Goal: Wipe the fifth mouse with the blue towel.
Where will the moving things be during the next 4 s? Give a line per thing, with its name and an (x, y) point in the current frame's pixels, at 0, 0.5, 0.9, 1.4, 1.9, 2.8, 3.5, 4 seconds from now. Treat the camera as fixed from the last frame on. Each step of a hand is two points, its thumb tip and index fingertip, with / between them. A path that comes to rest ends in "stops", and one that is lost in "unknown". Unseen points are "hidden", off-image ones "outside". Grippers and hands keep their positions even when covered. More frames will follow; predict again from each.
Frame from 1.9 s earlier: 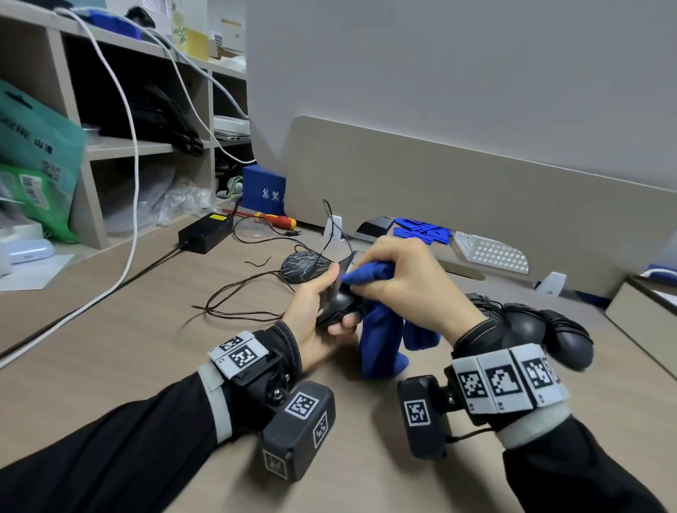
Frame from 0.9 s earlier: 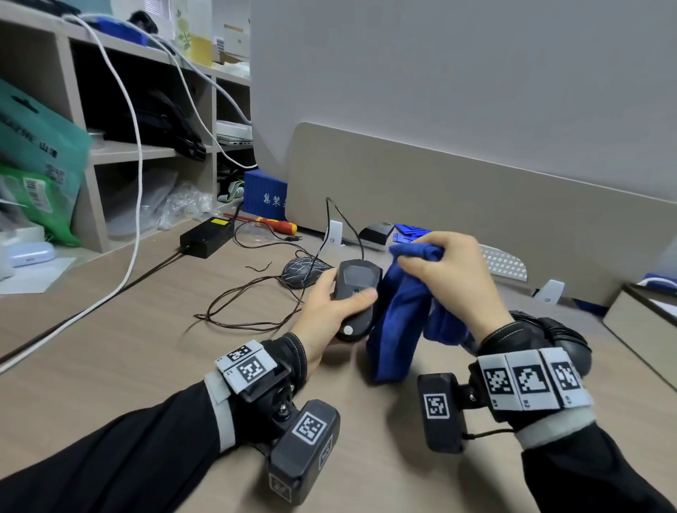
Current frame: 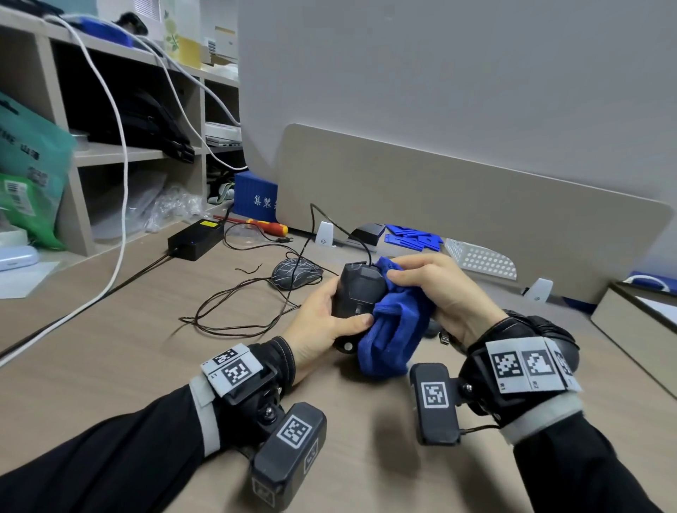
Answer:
black wired mouse: (357, 305) (353, 316) (358, 319) (350, 317) (357, 310) (359, 309) (357, 314) (359, 336)
blue towel: (396, 320) (400, 321) (403, 324) (392, 328) (402, 326) (424, 316) (409, 324) (381, 358)
left hand: (372, 320)/(368, 285) (376, 330)/(373, 296) (371, 339)/(378, 307) (375, 331)/(374, 297) (371, 326)/(368, 298) (373, 309)/(376, 293) (372, 301)/(376, 294) (389, 322)/(389, 315)
right hand: (388, 281)/(377, 283) (368, 279)/(366, 276) (377, 282)/(372, 280) (368, 277)/(367, 280) (387, 273)/(389, 274) (410, 263)/(417, 274) (422, 242)/(398, 253) (401, 311)/(388, 306)

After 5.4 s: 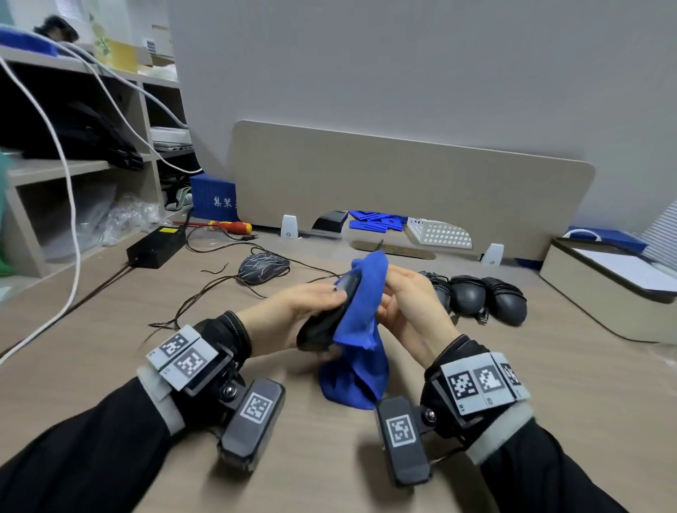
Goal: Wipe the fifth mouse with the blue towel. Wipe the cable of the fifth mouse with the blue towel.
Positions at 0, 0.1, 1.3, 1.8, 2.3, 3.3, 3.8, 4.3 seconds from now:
black wired mouse: (328, 313) (329, 305) (268, 336) (297, 341) (203, 351) hidden hidden (78, 379)
blue towel: (360, 333) (361, 331) (353, 330) (352, 334) (361, 321) (356, 325) (350, 331) (340, 335)
black mouse cable: (209, 294) (209, 294) (320, 291) (380, 260) (307, 289) (299, 288) (338, 291) (332, 275)
left hand: (356, 297)/(357, 313) (340, 278)/(360, 304) (289, 317)/(304, 322) (348, 288)/(339, 308) (267, 304)/(240, 320) (260, 300)/(245, 318) (334, 284)/(334, 297) (326, 266)/(333, 283)
right hand: (363, 271)/(351, 274) (369, 268)/(357, 267) (376, 265)/(368, 269) (358, 278)/(344, 278) (390, 257)/(379, 255) (369, 263)/(359, 260) (358, 275)/(340, 277) (344, 269)/(324, 269)

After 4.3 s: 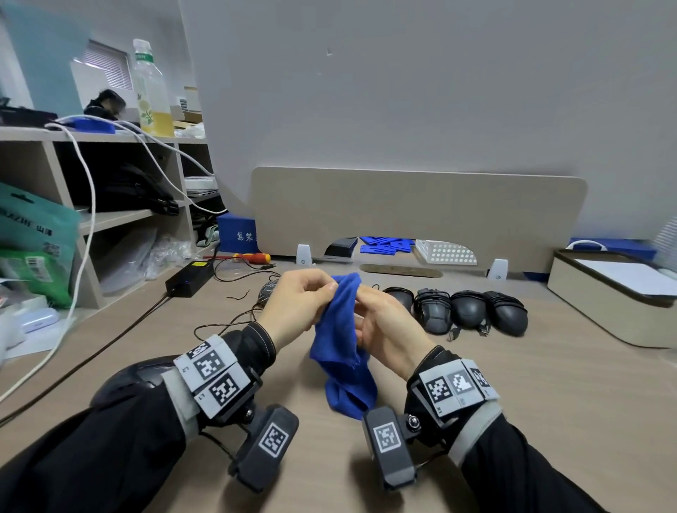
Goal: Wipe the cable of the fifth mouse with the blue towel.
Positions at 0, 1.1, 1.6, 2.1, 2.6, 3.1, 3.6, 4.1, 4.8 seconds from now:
blue towel: (342, 346) (356, 349) (363, 339) (359, 346) (357, 341) (361, 344) (357, 348) (358, 339) (355, 336)
black mouse cable: (333, 294) (351, 303) (319, 326) (348, 301) (313, 315) (324, 322) (330, 322) (308, 320) (310, 325)
left hand: (328, 286)/(334, 300) (343, 308)/(340, 318) (314, 345)/(308, 348) (341, 305)/(341, 319) (291, 327)/(291, 333) (317, 326)/(309, 343) (329, 325)/(328, 339) (293, 334)/(289, 347) (297, 334)/(294, 347)
right hand: (343, 288)/(326, 289) (351, 301)/(339, 303) (380, 286)/(371, 281) (356, 299)/(340, 299) (369, 296)/(358, 292) (375, 306)/(364, 298) (359, 304)/(346, 302) (367, 288)/(354, 284) (361, 282)/(347, 285)

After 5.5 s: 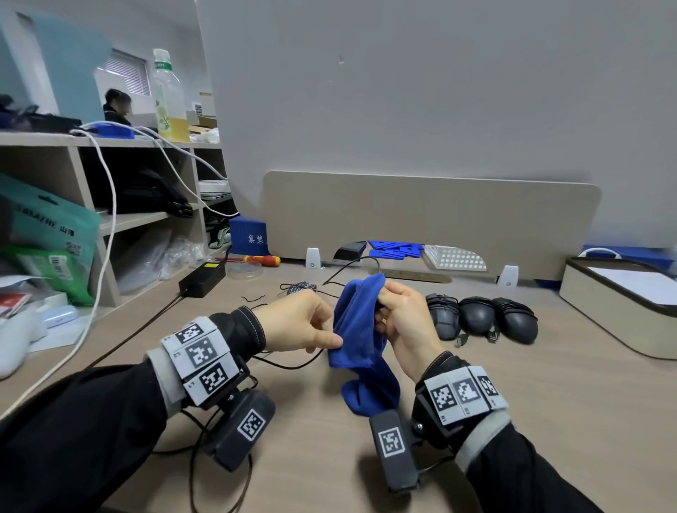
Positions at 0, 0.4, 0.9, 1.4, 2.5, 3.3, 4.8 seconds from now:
blue towel: (361, 344) (366, 336) (364, 341) (384, 325) (369, 332) (384, 331) (380, 325)
black mouse cable: (319, 351) (319, 351) (319, 332) (341, 319) (332, 313) (341, 315) (341, 322)
left hand: (342, 342)/(323, 347) (327, 359)/(305, 358) (353, 295)/(351, 316) (338, 325)/(329, 342) (324, 313)/(317, 334) (329, 328)/(322, 343) (352, 288)/(354, 299)
right hand: (373, 295)/(359, 293) (384, 278)/(373, 277) (367, 283)/(352, 287) (407, 265)/(402, 269) (387, 277)/(377, 278) (407, 270)/(398, 273) (391, 276)/(376, 278)

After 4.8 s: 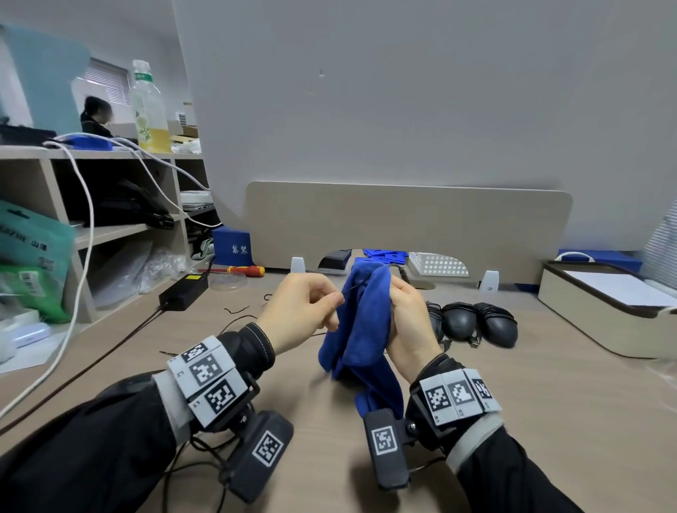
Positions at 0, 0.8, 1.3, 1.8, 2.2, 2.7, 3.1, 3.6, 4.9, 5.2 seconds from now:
blue towel: (362, 334) (364, 340) (360, 348) (357, 352) (359, 358) stops
black mouse cable: (323, 332) (335, 323) (346, 310) (337, 321) (353, 293) (349, 307) (346, 306) (347, 306) (350, 303) (350, 301)
left hand: (334, 298)/(336, 309) (327, 325)/(318, 338) (339, 310)/(344, 316) (334, 292)/(349, 295) (351, 281)/(355, 285) (351, 291)/(357, 301) (345, 288)/(346, 293) (350, 288)/(349, 298) (345, 289)/(350, 285) (344, 285)/(347, 286)
right hand: (373, 285)/(358, 287) (375, 285)/(362, 287) (368, 296)/(356, 301) (369, 305)/(349, 303) (370, 315)/(356, 315) (360, 302)/(354, 306) (362, 306)/(348, 305) (357, 319)/(343, 311) (358, 303)/(347, 312) (359, 310)/(359, 303)

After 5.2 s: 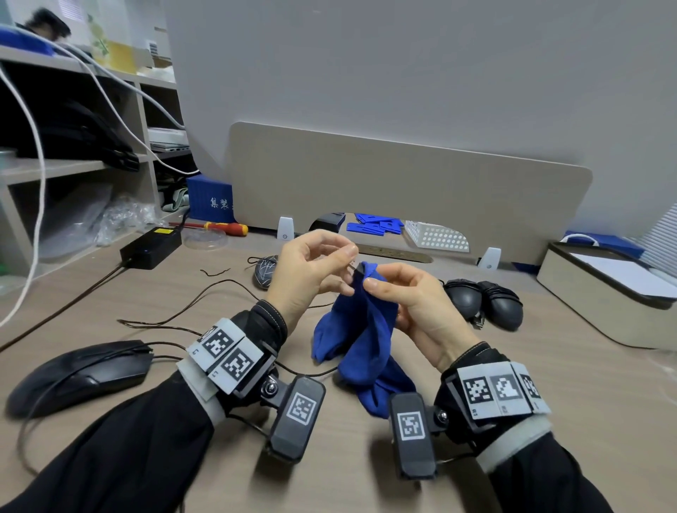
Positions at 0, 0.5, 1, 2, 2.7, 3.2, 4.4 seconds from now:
blue towel: (361, 341) (361, 344) (359, 344) (361, 347) (360, 343) (366, 341) (359, 369)
black mouse cable: (357, 273) (358, 283) (359, 281) (348, 274) (351, 267) (353, 262) (253, 397)
left hand: (351, 253)/(354, 255) (354, 274)/(365, 273) (350, 269)/(360, 270) (348, 255)/(352, 269) (322, 229)/(338, 254) (323, 221)/(341, 248) (223, 289)/(223, 293)
right hand: (366, 284)/(366, 276) (369, 274)/(363, 290) (369, 284)/(360, 288) (361, 289)/(363, 302) (366, 283)/(370, 298) (370, 280)/(373, 296) (331, 303)/(349, 317)

